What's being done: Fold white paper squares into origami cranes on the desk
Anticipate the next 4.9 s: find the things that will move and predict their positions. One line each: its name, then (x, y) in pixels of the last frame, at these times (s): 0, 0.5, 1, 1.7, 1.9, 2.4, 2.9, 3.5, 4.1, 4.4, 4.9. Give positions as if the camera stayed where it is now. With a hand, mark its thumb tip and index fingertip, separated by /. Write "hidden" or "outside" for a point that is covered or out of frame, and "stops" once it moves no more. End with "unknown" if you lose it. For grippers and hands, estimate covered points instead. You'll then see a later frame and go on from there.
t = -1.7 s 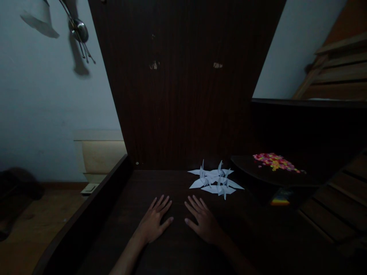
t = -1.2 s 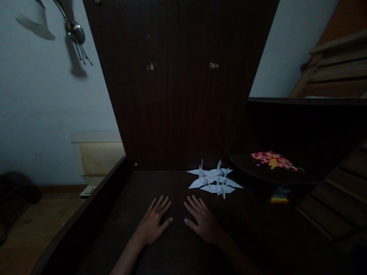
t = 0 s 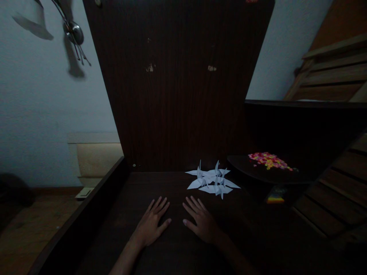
white origami paper: (217, 190) (217, 190) (217, 190) (217, 190) (217, 190) (187, 211) (174, 195) (170, 191) (173, 190) (175, 190) (173, 193)

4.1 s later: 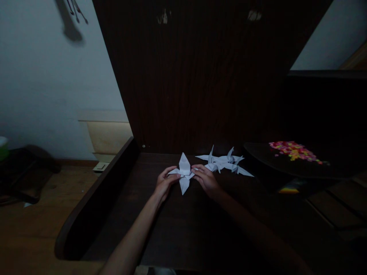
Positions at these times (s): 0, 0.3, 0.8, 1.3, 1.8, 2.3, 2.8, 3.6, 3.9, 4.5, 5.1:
left hand: (180, 175)/(176, 167) (184, 177)/(183, 172) (184, 177)/(185, 173) (186, 177)/(184, 174) (185, 178)/(184, 174) (183, 180)/(183, 172) (181, 179)/(181, 171) stops
right hand: (192, 170)/(193, 168) (191, 170)/(193, 164) (186, 177)/(190, 168) (188, 178)/(192, 169) (190, 174)/(190, 170) (192, 181)/(186, 179) (193, 184)/(186, 184) (192, 189)/(187, 190) (189, 194)/(185, 193) (188, 197)/(182, 199) (194, 180)/(192, 178)

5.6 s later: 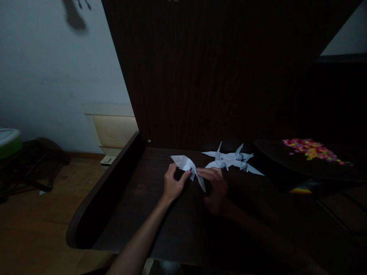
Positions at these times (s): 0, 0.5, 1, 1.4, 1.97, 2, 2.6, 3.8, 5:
white origami paper: (190, 168) (197, 174) (196, 172) (195, 169) (195, 171) (195, 171) (195, 169) (197, 171) (193, 169)
left hand: (188, 172)/(185, 167) (196, 180)/(196, 172) (195, 179)/(193, 168) (189, 171)/(181, 158) (192, 175)/(190, 166) (191, 175)/(190, 166) (190, 172)/(188, 166) (193, 177)/(195, 175) (193, 176)/(189, 167)
right hand: (203, 199)/(196, 175) (198, 173)/(196, 170) (198, 168)/(199, 171) (198, 165)/(199, 166) (197, 166)/(198, 168) (197, 166)/(198, 168) (198, 164)/(198, 167) (200, 164)/(200, 167) (198, 170)/(194, 170)

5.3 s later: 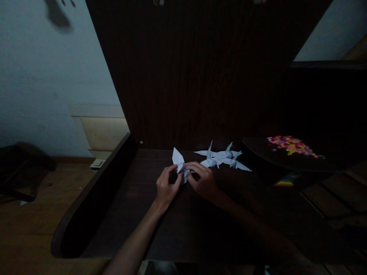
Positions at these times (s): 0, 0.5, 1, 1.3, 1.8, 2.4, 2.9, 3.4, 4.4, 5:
white origami paper: (181, 166) (182, 165) (182, 168) (184, 165) (183, 166) (178, 170) (172, 173) (180, 163) (181, 155) (172, 162)
left hand: (180, 174)/(178, 167) (175, 172)/(173, 164) (179, 172)/(177, 167) (180, 174)/(175, 166) (175, 171)/(175, 169) (169, 167)/(169, 170) (171, 169)/(170, 169) unknown
right hand: (189, 172)/(181, 169) (191, 173)/(182, 167) (191, 167)/(186, 165) (192, 172)/(182, 171) (189, 175)/(180, 171) (188, 191)/(187, 155) (193, 171)/(184, 162) (195, 165)/(190, 158) (199, 157)/(195, 158) (187, 173)/(181, 170)

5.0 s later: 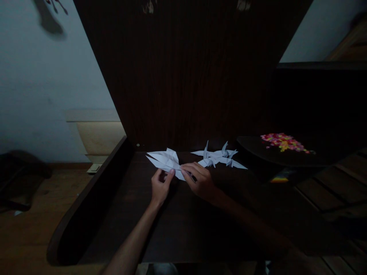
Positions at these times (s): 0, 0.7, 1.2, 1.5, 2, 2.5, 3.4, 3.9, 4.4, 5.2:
white origami paper: (169, 163) (172, 164) (176, 164) (175, 162) (172, 163) (174, 162) (170, 169) (177, 190) (175, 201) (147, 171)
left hand: (174, 173)/(171, 174) (177, 173)/(177, 174) (178, 173)/(177, 175) (176, 171)/(174, 173) (178, 175)/(180, 174) (178, 181)/(184, 178) (162, 168)/(171, 168) (170, 202)/(167, 188) (156, 212)/(158, 208) (141, 187)/(149, 178)
right hand: (184, 173)/(178, 170) (183, 171)/(181, 168) (186, 165)/(186, 167) (188, 165)/(186, 164) (187, 166)/(186, 163) (185, 167)/(191, 167) (193, 170)/(187, 168) (203, 172)/(209, 180) (199, 177)/(198, 183) (217, 201)/(217, 206)

